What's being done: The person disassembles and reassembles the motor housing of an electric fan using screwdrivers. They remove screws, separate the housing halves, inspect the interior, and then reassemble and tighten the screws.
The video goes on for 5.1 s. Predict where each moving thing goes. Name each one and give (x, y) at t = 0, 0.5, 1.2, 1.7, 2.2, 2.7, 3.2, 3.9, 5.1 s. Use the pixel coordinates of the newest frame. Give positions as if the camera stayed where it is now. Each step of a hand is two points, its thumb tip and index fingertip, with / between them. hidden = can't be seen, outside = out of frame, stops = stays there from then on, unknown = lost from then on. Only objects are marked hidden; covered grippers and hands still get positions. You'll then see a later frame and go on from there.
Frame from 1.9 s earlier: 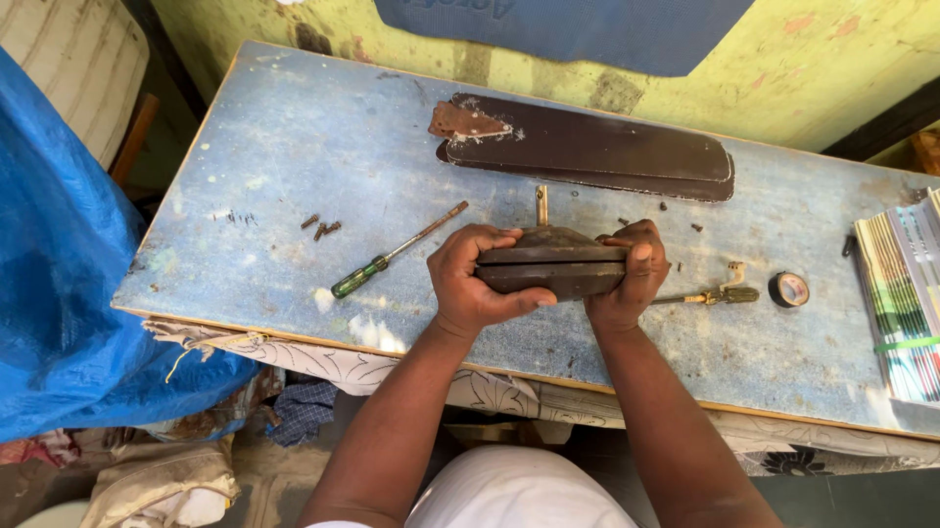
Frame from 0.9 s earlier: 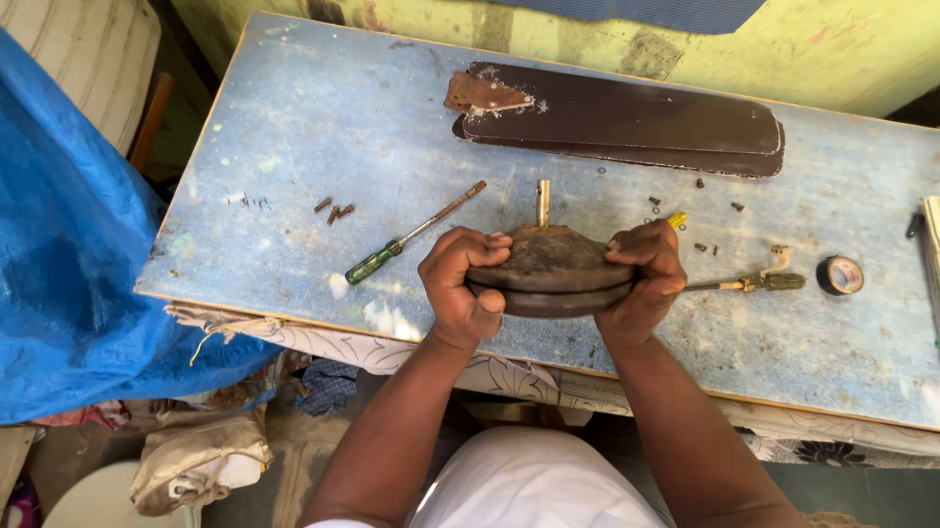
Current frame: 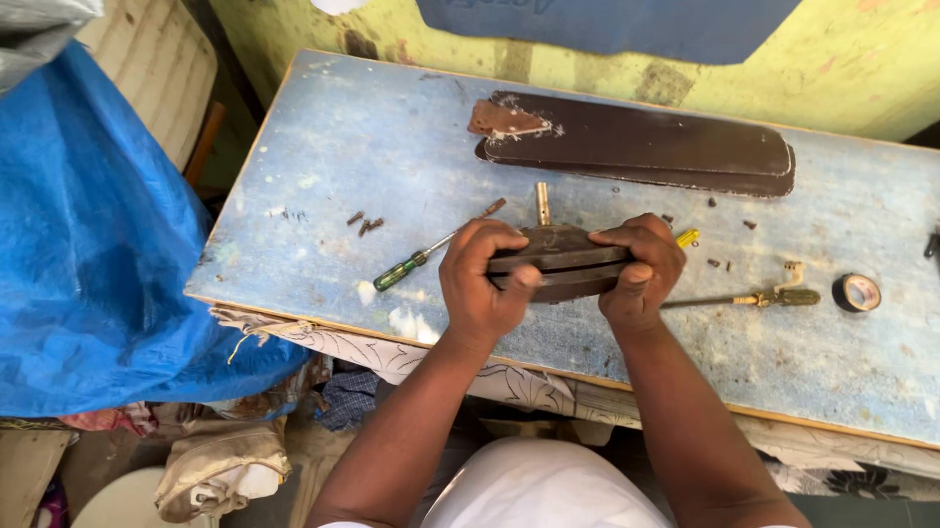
round brown fan motor housing: (555, 263) (559, 232) (550, 244) (546, 246) (553, 249) (555, 246) (556, 237) (557, 251) (554, 243)
left hand: (535, 275)/(517, 244) (494, 220)/(509, 215) (530, 259)/(518, 216) (502, 266)/(509, 226) (516, 281)/(516, 236) (516, 276)/(516, 233) (506, 252)/(512, 219) (536, 295)/(522, 252) (559, 326)/(506, 219)
right hand: (638, 280)/(597, 238) (640, 222)/(602, 204) (629, 272)/(591, 228) (623, 277)/(589, 229) (637, 274)/(588, 236) (648, 285)/(590, 233) (661, 266)/(590, 218) (657, 243)/(596, 243) (562, 332)/(637, 240)

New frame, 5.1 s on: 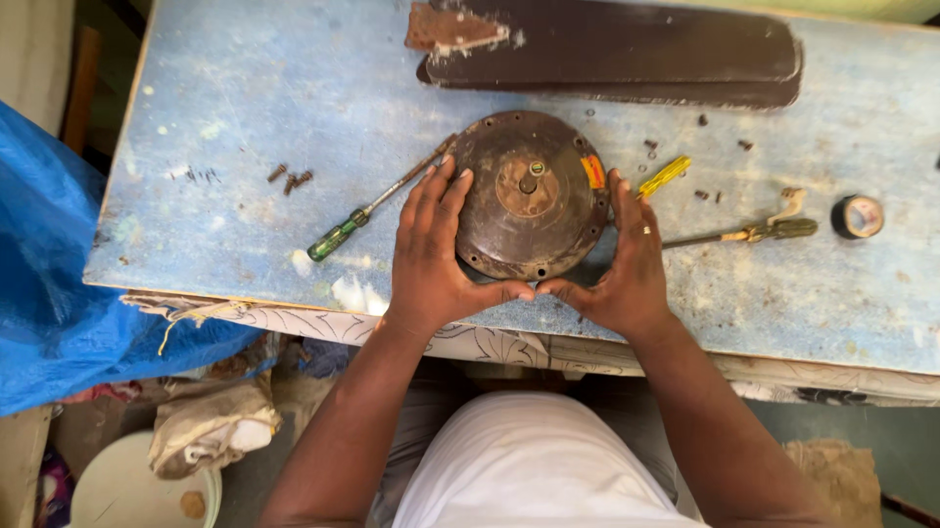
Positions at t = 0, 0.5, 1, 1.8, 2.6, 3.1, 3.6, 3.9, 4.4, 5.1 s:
round brown fan motor housing: (526, 195) (533, 174) (529, 175) (525, 173) (524, 155) (527, 163) (528, 188) (526, 197) (531, 201) (539, 190)
left hand: (533, 295)/(464, 170) (522, 284)/(471, 161) (524, 290)/(472, 168) (522, 287)/(473, 173) (520, 282)/(470, 163) (522, 277)/(472, 161) (522, 284)/(464, 168) (509, 270)/(452, 183) (507, 272)/(433, 156) (471, 256)/(451, 153)
right hand: (539, 293)/(626, 185) (579, 261)/(649, 180) (552, 293)/(643, 185) (574, 267)/(640, 184) (588, 254)/(631, 186) (599, 236)/(647, 181) (558, 262)/(639, 182) (578, 242)/(643, 180) (606, 250)/(637, 179) (581, 256)/(638, 177)

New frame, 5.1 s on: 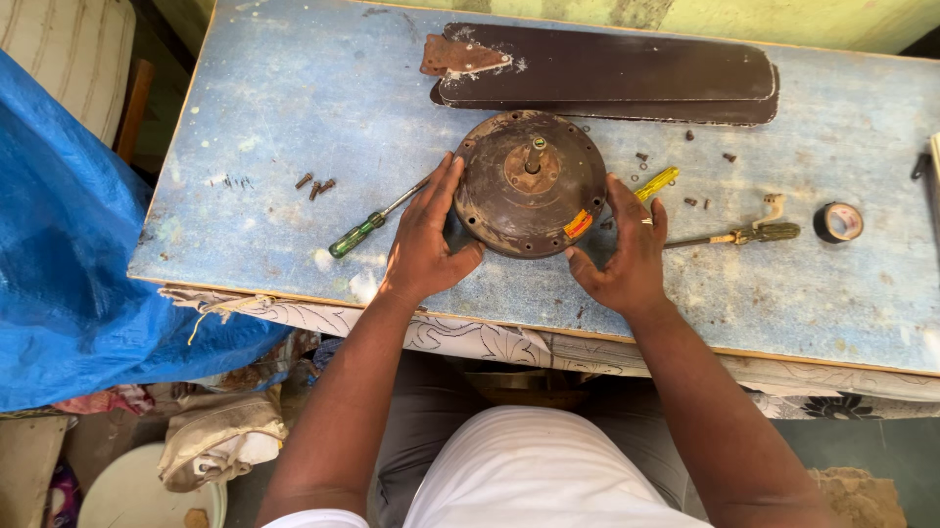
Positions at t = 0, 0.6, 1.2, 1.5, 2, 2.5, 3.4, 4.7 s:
long screwdriver with dark olive handle: (723, 239) (723, 239) (723, 239) (723, 239) (723, 239) (723, 239) (723, 239) (653, 32)
left hand: (473, 250)/(456, 158) (491, 237)/(448, 159) (334, 179)/(326, 154) (347, 191)/(339, 177) (307, 182)/(304, 177) (542, 282)/(544, 273) (542, 283)/(560, 252) (557, 231)/(511, 143)
right hand: (571, 253)/(616, 180) (596, 231)/(619, 179) (574, 233)/(612, 180) (579, 228)/(614, 176) (592, 230)/(629, 179) (551, 291)/(557, 269) (573, 277)/(573, 275) outside/(660, 48)

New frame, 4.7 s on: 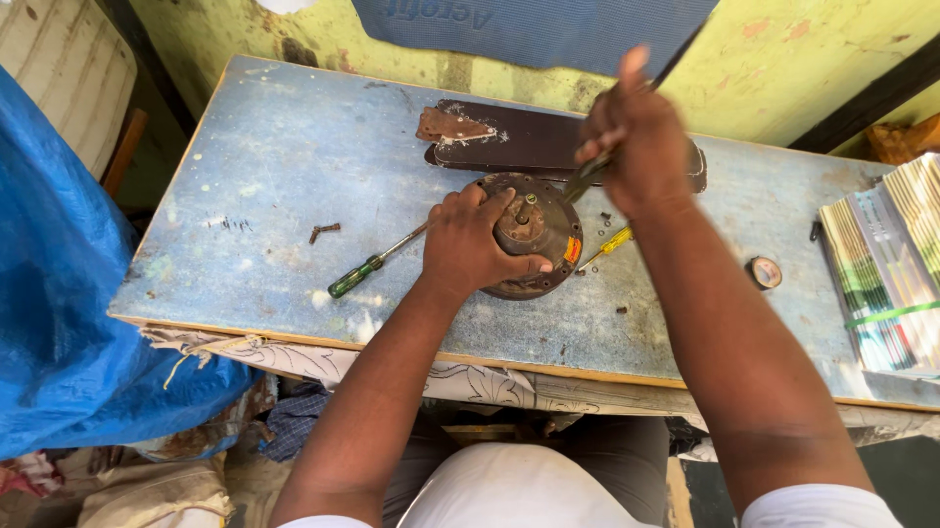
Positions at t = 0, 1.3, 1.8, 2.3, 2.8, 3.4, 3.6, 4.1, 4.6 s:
round brown fan motor housing: (520, 236) (520, 232) (517, 242) (515, 240) (519, 242) (516, 240) (511, 249) (513, 244) (512, 254)
long screwdriver with dark olive handle: (634, 114) (716, 117) (718, 155) (716, 158) (637, 201) (632, 215) (693, 188) (759, 194) (636, 228)
left hand: (546, 273)/(505, 196) (543, 278)/(508, 197) (538, 262)/(501, 206) (531, 221)/(529, 208) (537, 232)/(536, 211) (532, 221)/(524, 197) (529, 209)/(524, 202) (526, 223)/(532, 211) (531, 233)/(541, 220)
right hand: (651, 49)/(637, 127) (747, 92)/(690, 153) (769, 116)/(708, 180) (784, 107)/(710, 174) (662, 150)/(640, 183) (645, 186)/(620, 230) (734, 148)/(675, 196) (749, 175)/(700, 216) (670, 188)/(629, 238)

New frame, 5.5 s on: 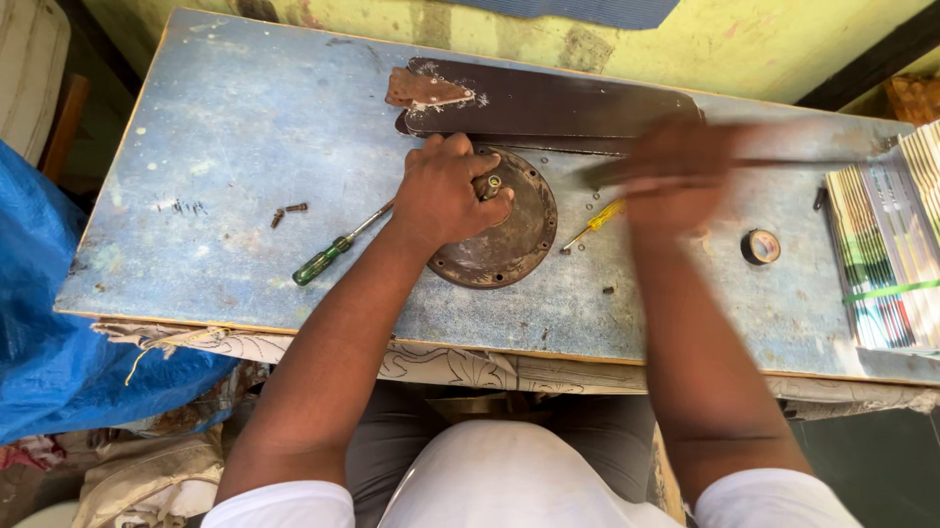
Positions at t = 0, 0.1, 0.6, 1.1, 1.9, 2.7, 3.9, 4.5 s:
round brown fan motor housing: (488, 219) (486, 213) (476, 213) (490, 212) (478, 206) (479, 217) (473, 222) (471, 238)
long screwdriver with dark olive handle: (705, 169) (630, 166) (605, 172) (631, 166) (612, 167) (607, 172) (686, 166) (598, 193)
left hand: (503, 199)/(492, 163) (507, 202)/(497, 165) (503, 208)/(496, 158) (507, 200)/(496, 176) (505, 191)/(504, 163) (498, 202)/(497, 180) (489, 212)/(479, 174) (488, 228)/(491, 186)
right hand: (781, 132)/(709, 188) (701, 130)/(646, 195) (607, 150)/(578, 200) (677, 114)/(624, 173) (610, 152)/(578, 195) (639, 133)/(601, 179) (688, 137)/(632, 179) (598, 159)/(567, 209)

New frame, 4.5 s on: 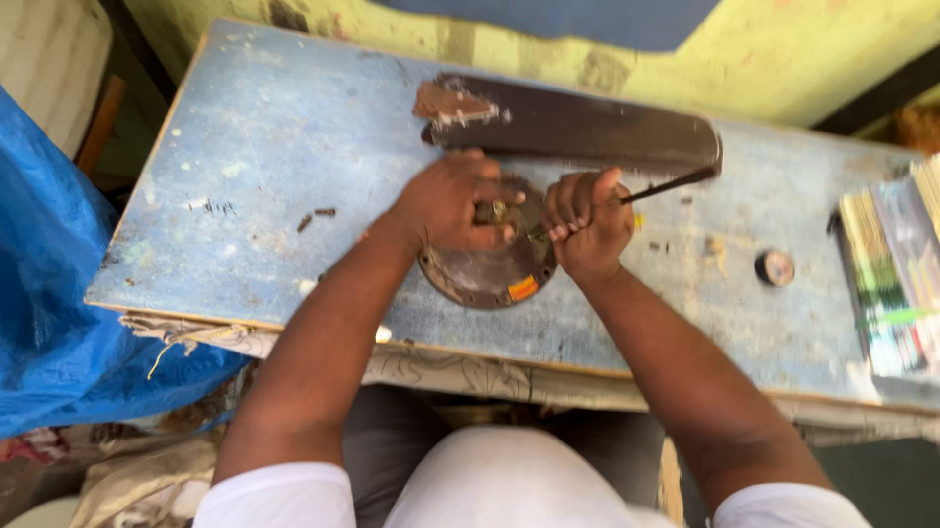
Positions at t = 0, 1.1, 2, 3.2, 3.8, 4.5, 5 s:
round brown fan motor housing: (489, 242) (496, 242) (511, 245) (515, 246) (519, 236) stops
long screwdriver with dark olive handle: (617, 202) (706, 180) (692, 239) stops
small dark bolt: hidden hidden (631, 298) hidden (588, 263) (559, 281) hidden
left hand: (507, 233)/(511, 192) (511, 234)/(509, 204) (551, 239)/(515, 190) (571, 297)/(589, 233) (502, 279)/(475, 190) (502, 324)/(429, 186) (513, 323)/(435, 213)
right hand: (618, 169)/(586, 217) (710, 149)/(655, 203) (667, 221)/(690, 227) (585, 280)/(591, 271) (592, 271)/(592, 255) (579, 289)/(562, 280) (538, 308)/(535, 299)

